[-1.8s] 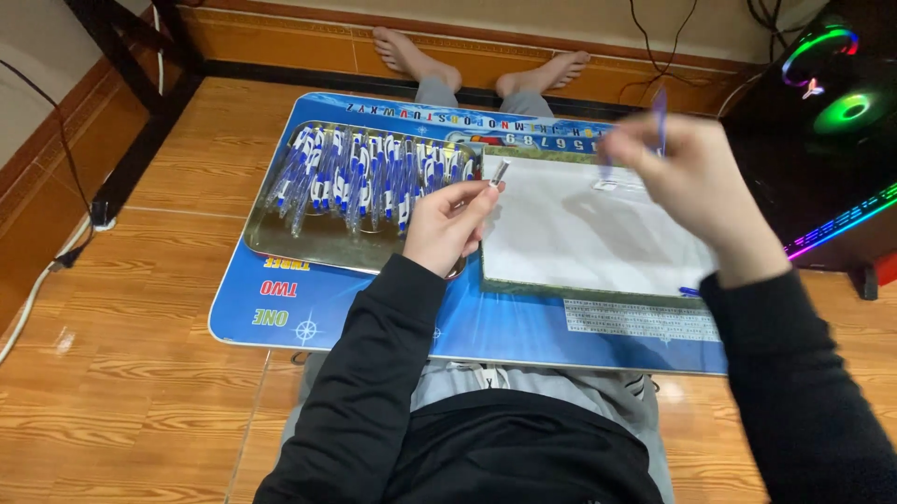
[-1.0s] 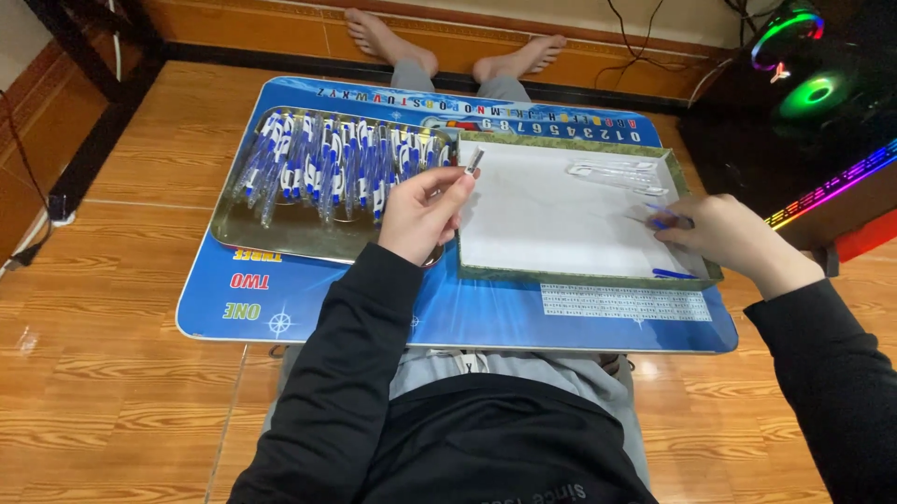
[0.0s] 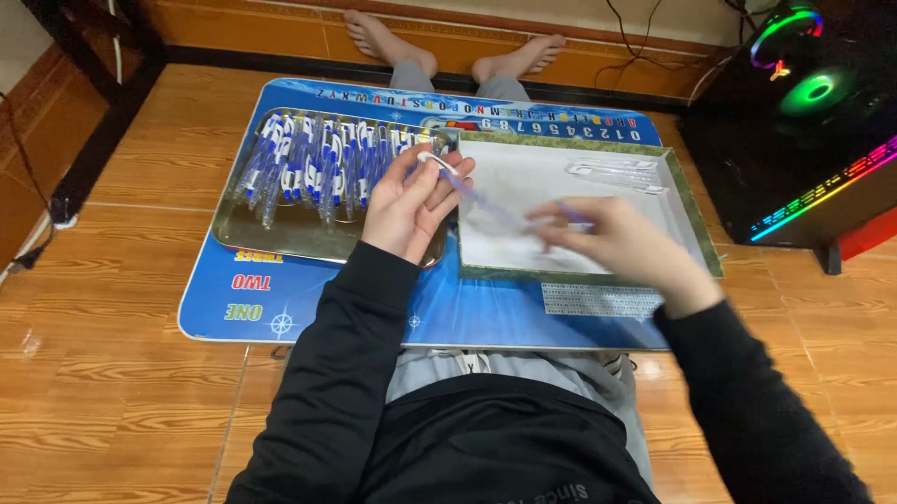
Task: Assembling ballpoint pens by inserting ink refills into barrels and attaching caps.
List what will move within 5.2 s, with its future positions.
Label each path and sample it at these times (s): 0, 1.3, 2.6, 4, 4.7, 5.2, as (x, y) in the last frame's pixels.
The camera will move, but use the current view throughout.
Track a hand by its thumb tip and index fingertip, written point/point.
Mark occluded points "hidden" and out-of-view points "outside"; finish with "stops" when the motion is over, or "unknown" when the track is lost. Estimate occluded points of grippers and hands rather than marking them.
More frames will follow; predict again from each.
thin blue ink refill rod: (572, 214) (704, 174) (573, 111) hidden (482, 128) (460, 92)
clear pen barrel with white clip: (474, 193) (624, 175) stops
blue ink refill: (479, 199) (487, 143) (487, 150) (489, 131) (439, 128) (441, 140)
left hand: (430, 165)/(431, 145) (447, 176)/(466, 180) (455, 177)/(463, 177) (458, 179)/(464, 179) (441, 168)/(448, 165) (462, 177)/(466, 177)
right hand: (552, 235)/(546, 229) (684, 203)/(691, 191) (545, 136)/(527, 120) (461, 151)/(459, 167) (465, 144)/(455, 154) (440, 119)/(428, 103)

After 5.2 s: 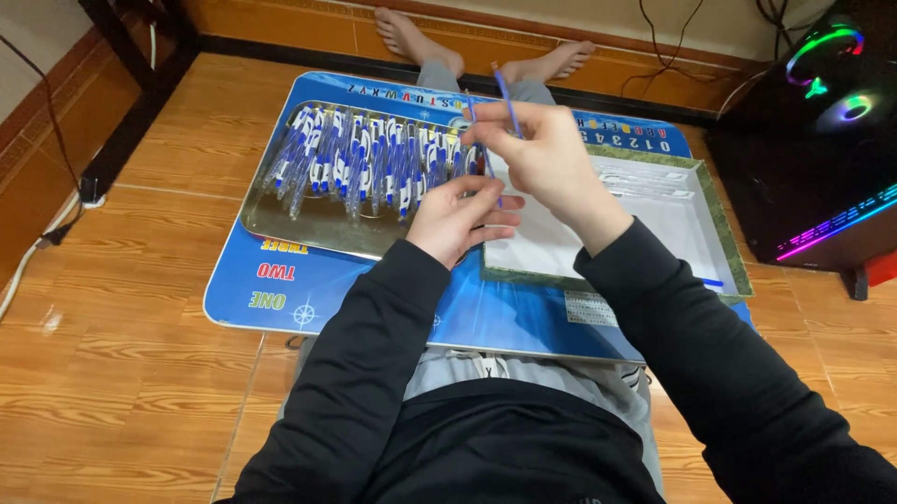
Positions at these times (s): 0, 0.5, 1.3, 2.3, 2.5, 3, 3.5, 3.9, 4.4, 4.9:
thin blue ink refill rod: (506, 101) (524, 237) (561, 211) (592, 192) (608, 182) (657, 200) (660, 225) (668, 210) (728, 170) (879, 146)
blue ink refill: (481, 147) (512, 265) hidden hidden hidden hidden hidden hidden hidden hidden
clear pen barrel with white clip: hidden hidden hidden (350, 154) (363, 137) (567, 180) (574, 195) (598, 201) (591, 198) (599, 224)
blue pen plunger: hidden hidden hidden hidden hidden (592, 141) (545, 135) (607, 151) (628, 159) (759, 149)
left hand: (499, 184)/(501, 184) (462, 172)/(471, 165) (411, 181)/(404, 171) (367, 187)/(357, 170) (365, 175)/(358, 149) (563, 199)/(560, 185) (578, 187)/(566, 175) (606, 207)/(586, 186) (600, 216)/(583, 197) (594, 238)/(595, 229)
right hand: (484, 126)/(473, 110) (522, 267)/(525, 263) (548, 229)/(542, 239) (577, 209)/(563, 221) (595, 199)/(577, 208) (643, 180)/(606, 195) (621, 191)/(593, 178) (656, 194)/(620, 189) (676, 190)/(654, 154) (794, 149)/(768, 133)

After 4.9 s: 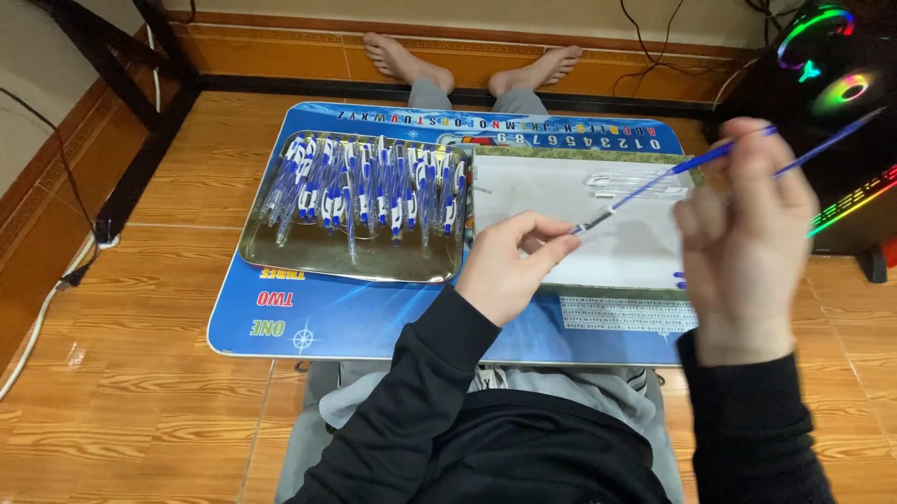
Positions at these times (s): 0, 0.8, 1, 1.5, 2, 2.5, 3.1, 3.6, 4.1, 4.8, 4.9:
thin blue ink refill rod: (827, 143) (699, 251) (698, 253) (679, 219) (686, 177) (847, 146) (660, 196) (657, 195) (598, 137) (536, 149) (529, 151)
clear pen barrel with white clip: (575, 232) (557, 217) (544, 220) (572, 243) (599, 184) (755, 136) (631, 197) (627, 196) (619, 200) stops
blue pen plunger: (718, 151) (691, 273) (688, 280) stops
blue ink refill: hidden hidden hidden (577, 243) (545, 210) (554, 198) (509, 193) (514, 193) (503, 189) (494, 182) (494, 182)
small metal spring: hidden hidden hidden hidden hidden (585, 180) (532, 170) (536, 171) (523, 165) hidden hidden
left hand: (570, 247)/(572, 238) (552, 232)/(556, 230) (538, 232)/(549, 197) (518, 222)/(519, 205) (522, 221)/(532, 219) (511, 223)/(528, 219) (468, 217)/(491, 225) (474, 221)/(499, 222) (478, 220)/(487, 215) (472, 216)/(484, 214) (471, 215)/(484, 214)
right hand: (747, 150)/(723, 136) (685, 280)/(697, 273) (690, 283)/(696, 279) (633, 244)/(619, 242) (615, 193)/(602, 172) (770, 131)/(763, 124) (650, 208)/(657, 193) (654, 211)/(658, 195) (538, 157)/(522, 144) (480, 186)/(481, 188) (477, 183)/(480, 185)

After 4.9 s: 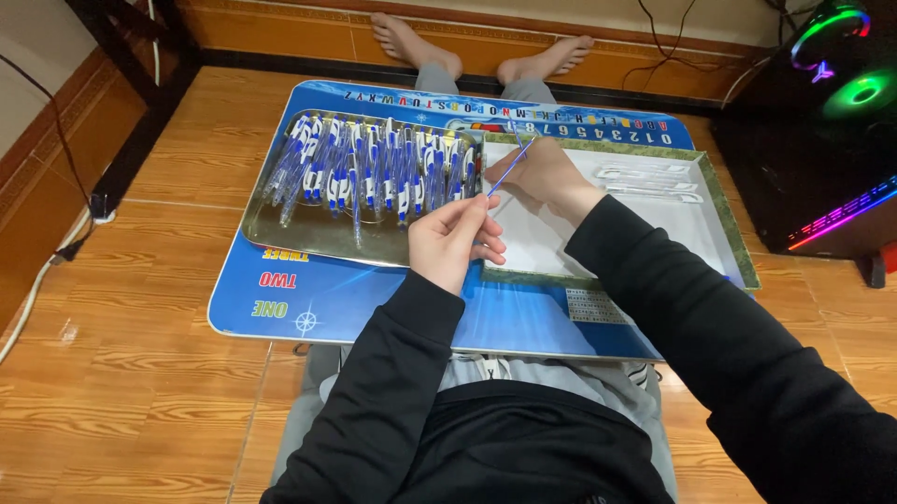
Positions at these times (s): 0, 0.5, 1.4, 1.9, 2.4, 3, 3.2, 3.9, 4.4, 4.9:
thin blue ink refill rod: (546, 139) (516, 144) (498, 152) (527, 146) (562, 131) (540, 246) (534, 243) (546, 229) (615, 191) (615, 185)
blue ink refill: (509, 169) (511, 170) (513, 174) (496, 165) (529, 162) (526, 267) (521, 266) hidden hidden hidden
blue and white ballpoint pen: hidden hidden hidden hidden hidden hidden hidden hidden (347, 180) (369, 147)
left hand: (484, 203)/(497, 202) (486, 203)/(497, 204) (486, 207)/(499, 206) (481, 200)/(481, 196) (481, 197)/(492, 199) (476, 200)/(497, 205) (476, 199)/(499, 207) (458, 198)/(476, 201) (378, 204)/(367, 189) (350, 159)/(349, 158)
right hand: (489, 170)/(492, 173) (489, 173)/(494, 174) (486, 186)/(488, 176) (511, 162)/(508, 170) (525, 169)/(521, 150) (546, 278)/(543, 271) (543, 274)/(544, 274) (538, 259)/(537, 261) (605, 208)/(602, 236) (604, 198)/(594, 227)

